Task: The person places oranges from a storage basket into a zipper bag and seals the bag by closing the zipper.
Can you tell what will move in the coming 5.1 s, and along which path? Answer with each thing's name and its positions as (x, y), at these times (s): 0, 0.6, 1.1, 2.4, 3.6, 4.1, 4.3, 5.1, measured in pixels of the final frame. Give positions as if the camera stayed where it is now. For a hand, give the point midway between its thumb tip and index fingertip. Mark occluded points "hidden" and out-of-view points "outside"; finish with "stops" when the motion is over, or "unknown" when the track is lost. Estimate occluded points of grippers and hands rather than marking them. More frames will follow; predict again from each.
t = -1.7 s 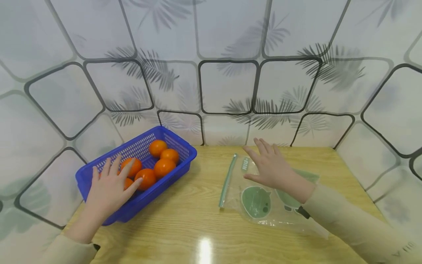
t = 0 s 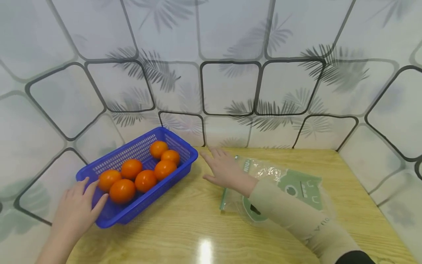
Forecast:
left hand: (103, 187) (99, 196) (100, 200) (111, 213) (124, 218) (133, 222) (136, 224) (142, 221)
right hand: (201, 164) (192, 167) (192, 168) (188, 165) (185, 165) (183, 164) (185, 163) (187, 161)

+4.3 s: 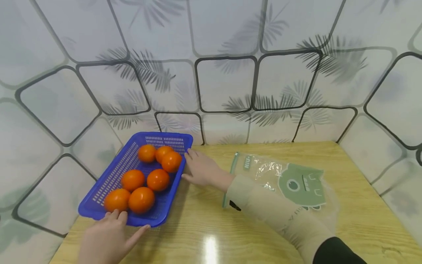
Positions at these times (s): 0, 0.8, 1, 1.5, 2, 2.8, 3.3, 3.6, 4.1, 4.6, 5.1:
left hand: (138, 228) (143, 225) (145, 224) (147, 208) (152, 199) (160, 187) (174, 183) (181, 184) (194, 188) (208, 195) (221, 203)
right hand: (184, 164) (186, 161) (186, 161) (189, 163) (194, 163) (209, 164) (219, 165) (223, 166) (229, 166) (235, 167) (239, 169)

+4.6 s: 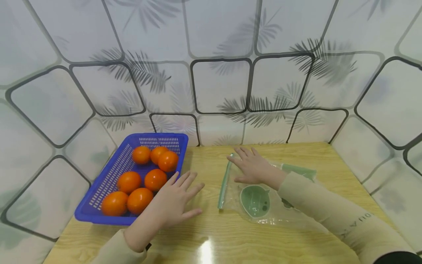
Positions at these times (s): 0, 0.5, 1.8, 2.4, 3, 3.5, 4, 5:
left hand: (203, 196) (217, 204) (220, 206) (219, 204) (227, 205) (232, 202) (235, 194) (238, 184)
right hand: (230, 168) (234, 169) (244, 168) (243, 168) (244, 165) (244, 163) (245, 161) (235, 159)

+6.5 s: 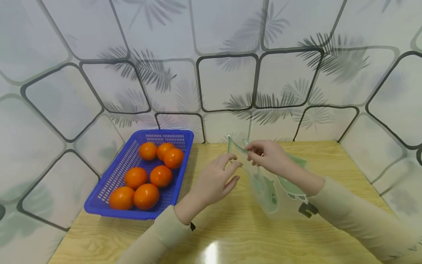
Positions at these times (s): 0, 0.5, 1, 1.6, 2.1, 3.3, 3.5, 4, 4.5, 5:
clear zipper bag with green dinosaur print: (278, 182) (277, 181) (276, 180) (274, 180) (272, 180) (270, 178) (272, 177) (270, 175) stops
left hand: (240, 171) (240, 169) (238, 165) (233, 167) (233, 167) (229, 168) (227, 169) (222, 171) stops
right hand: (247, 153) (247, 151) (249, 147) (251, 145) (255, 149) (254, 152) (256, 149) (260, 149) (254, 154) (252, 156)

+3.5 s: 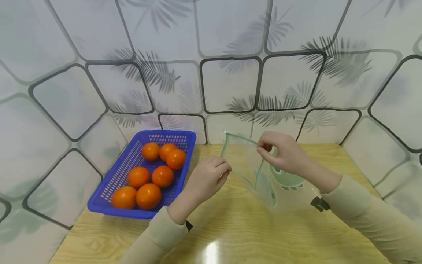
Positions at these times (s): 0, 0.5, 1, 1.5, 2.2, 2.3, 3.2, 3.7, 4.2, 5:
left hand: (229, 170) (224, 172) (225, 171) (224, 172) (221, 173) (220, 174) (212, 172) (199, 160) (188, 152) (180, 149)

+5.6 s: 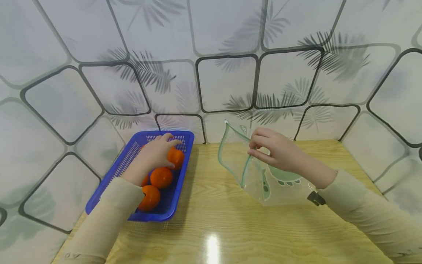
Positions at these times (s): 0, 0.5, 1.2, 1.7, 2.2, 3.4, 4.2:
orange: (175, 159) (175, 159) (178, 159) (178, 160) (178, 160) (177, 153) (191, 143)
left hand: (178, 154) (179, 155) (183, 157) (183, 159) (182, 161) (181, 153) (197, 145)

